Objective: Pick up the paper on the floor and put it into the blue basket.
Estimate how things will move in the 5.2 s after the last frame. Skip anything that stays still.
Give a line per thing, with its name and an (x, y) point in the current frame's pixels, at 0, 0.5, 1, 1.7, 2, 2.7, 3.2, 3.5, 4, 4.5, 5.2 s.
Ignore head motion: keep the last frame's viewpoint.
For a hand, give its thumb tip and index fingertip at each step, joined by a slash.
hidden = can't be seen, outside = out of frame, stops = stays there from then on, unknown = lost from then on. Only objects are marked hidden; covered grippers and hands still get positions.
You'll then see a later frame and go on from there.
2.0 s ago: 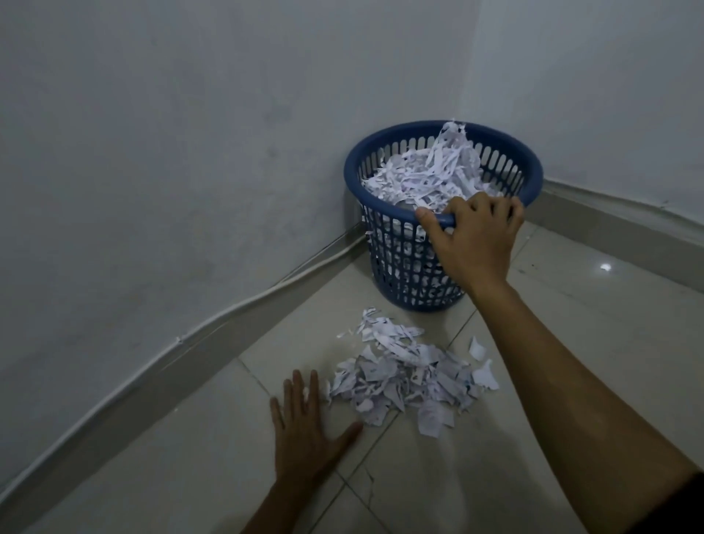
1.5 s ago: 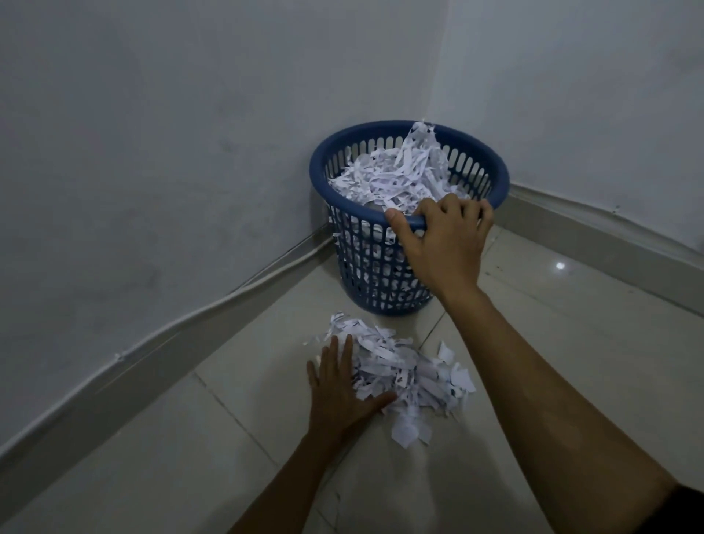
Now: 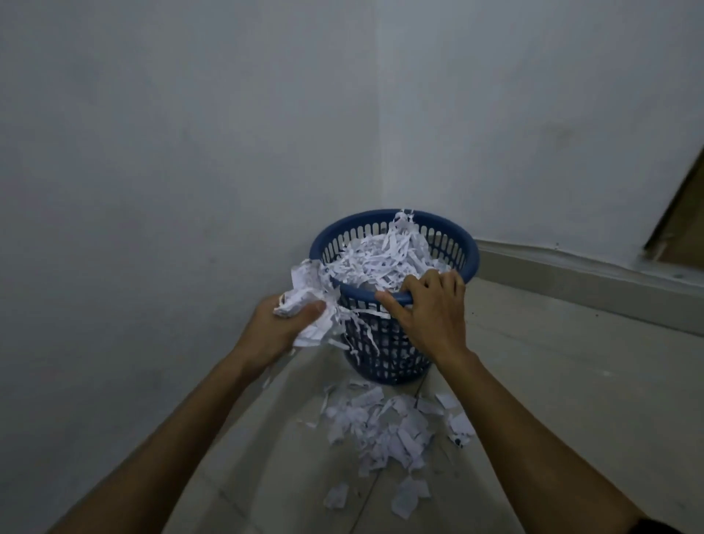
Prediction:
bunch of shredded white paper: (313, 303) (368, 197) hidden hidden hidden hidden hidden hidden hidden hidden hidden
bunch of torn white paper: (396, 435) (396, 435) (396, 435) (396, 435) (396, 435) (396, 435) (382, 444) (385, 439) (420, 403) (439, 245) hidden
left hand: (319, 303)/(322, 311) (380, 201)/(366, 208) (414, 229)/(404, 206) (410, 280)/(403, 274) (406, 253)/(395, 239) (389, 281)/(374, 280) (375, 290)/(355, 289) (379, 289)/(357, 292) (387, 287)/(362, 291) (382, 289)/(356, 296) (369, 292)/(356, 268)
right hand: (385, 290)/(408, 301) (435, 264)/(432, 270) (443, 259)/(435, 260) (447, 264)/(447, 252) (437, 266)/(441, 254) (432, 305)/(452, 283) (352, 426)/(371, 376) (357, 448)/(369, 430) (413, 391)/(418, 402) (424, 218)/(431, 239) (370, 266)/(381, 253)

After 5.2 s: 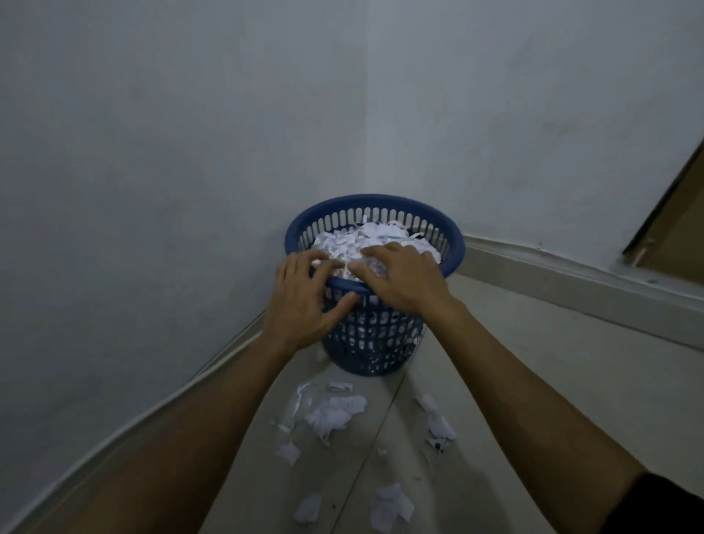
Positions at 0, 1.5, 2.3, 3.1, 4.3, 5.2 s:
small clump of white paper scraps: (331, 413) (320, 383) (372, 212) hidden hidden hidden
few white paper scraps: (389, 506) (389, 506) (389, 506) (389, 506) (384, 519) (442, 408)
left hand: (351, 292)/(337, 264) (320, 384)/(321, 400) (378, 223)/(367, 224) (402, 285)/(372, 301) (382, 286)/(367, 280) (380, 286)/(363, 293)
right hand: (353, 263)/(365, 249) (351, 264)/(366, 268) (423, 260)/(414, 270) (438, 313)/(454, 285) (358, 505)/(367, 433) (420, 391)/(428, 420)

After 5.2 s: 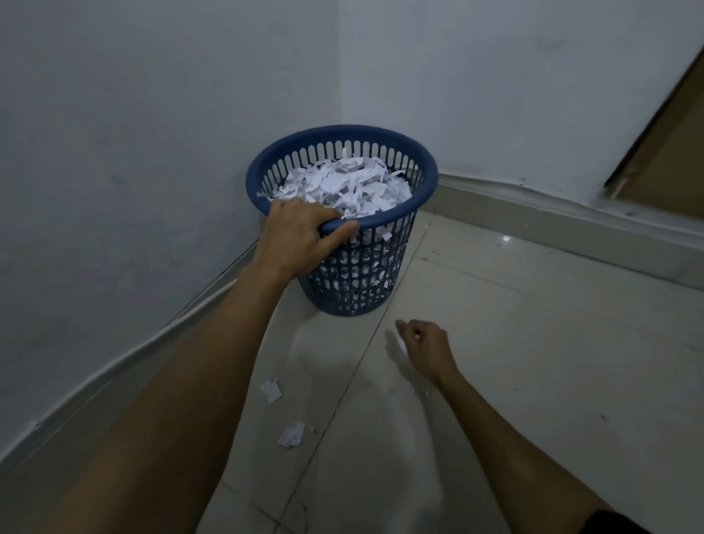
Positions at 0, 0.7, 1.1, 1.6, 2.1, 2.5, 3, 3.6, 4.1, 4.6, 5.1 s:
few white paper scraps: (417, 336) (366, 130) hidden hidden hidden hidden hidden hidden hidden hidden hidden
small white paper pieces: (292, 435) (292, 435) (292, 435) (290, 435) (284, 399) (280, 371) (265, 157) hidden hidden hidden hidden
left hand: (353, 216)/(337, 227) (358, 214)/(335, 231) (340, 206)/(330, 197) (298, 387)/(275, 355) (297, 410)/(282, 416) (278, 357)/(270, 372) (256, 134)/(250, 156) (290, 180)/(293, 175) (299, 193)/(296, 164) (309, 175)/(291, 153) (287, 172)/(275, 177)
right hand: (398, 324)/(405, 350) (376, 94)/(370, 121) (345, 150)/(345, 159) (298, 205)/(313, 201) (299, 206)/(315, 207) (303, 207)/(323, 215) (315, 207)/(337, 222) (326, 198)/(327, 176) (337, 213)/(353, 199) (350, 173)/(361, 171) (427, 160)/(445, 188)

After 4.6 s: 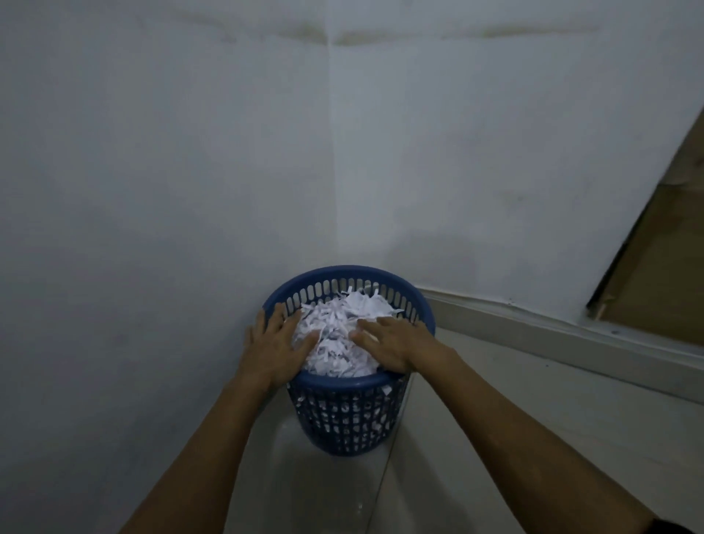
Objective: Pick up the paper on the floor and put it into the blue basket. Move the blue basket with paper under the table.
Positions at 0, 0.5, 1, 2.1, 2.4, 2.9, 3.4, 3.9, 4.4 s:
blue plastic basket: (348, 359) (358, 366) (450, 418) outside outside outside outside outside outside
left hand: (313, 331)/(295, 304) (291, 327)/(279, 328) (374, 333)/(377, 340) outside outside outside outside outside outside
right hand: (352, 334)/(361, 319) (424, 313)/(442, 332) (576, 368)/(579, 367) outside unknown

